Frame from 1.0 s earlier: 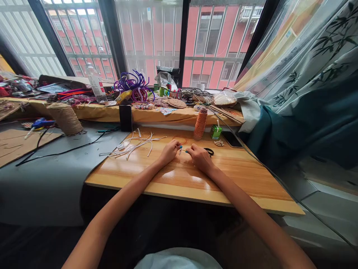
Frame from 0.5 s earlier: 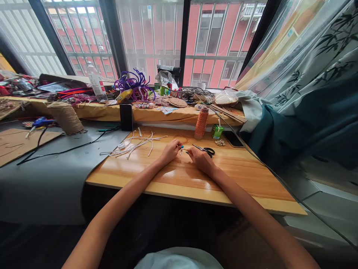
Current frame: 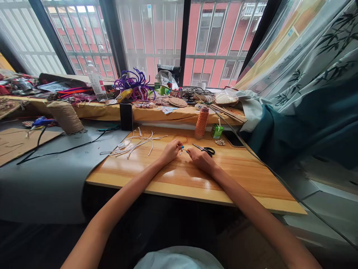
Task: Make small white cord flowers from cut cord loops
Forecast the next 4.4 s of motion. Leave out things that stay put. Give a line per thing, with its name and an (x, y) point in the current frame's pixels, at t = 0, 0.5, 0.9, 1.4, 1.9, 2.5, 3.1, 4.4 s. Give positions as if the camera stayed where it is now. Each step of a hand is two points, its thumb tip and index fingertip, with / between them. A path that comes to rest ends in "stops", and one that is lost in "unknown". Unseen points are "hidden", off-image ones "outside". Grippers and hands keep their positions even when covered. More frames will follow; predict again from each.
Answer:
yellow pen-like craft tool: (187, 151) (188, 152) (190, 150) (192, 147) (209, 141) (224, 143) (201, 149) (201, 148)
small white and blue cord flower piece: (182, 149) (183, 149) (184, 147) (177, 141) (180, 145) (183, 154) (187, 155) (188, 154)
left hand: (180, 147)/(181, 148) (182, 148)/(183, 148) (185, 146)/(186, 150) (182, 142)/(179, 146) (180, 147)/(184, 148) (182, 154)/(186, 150) (184, 155)/(188, 156) (186, 157)/(189, 159)
right hand: (189, 153)/(190, 155) (191, 154)/(190, 155) (191, 151)/(190, 151) (193, 148)/(191, 147) (215, 138)/(209, 131) (212, 134)/(205, 139) (191, 151)/(191, 151) (192, 151)/(190, 149)

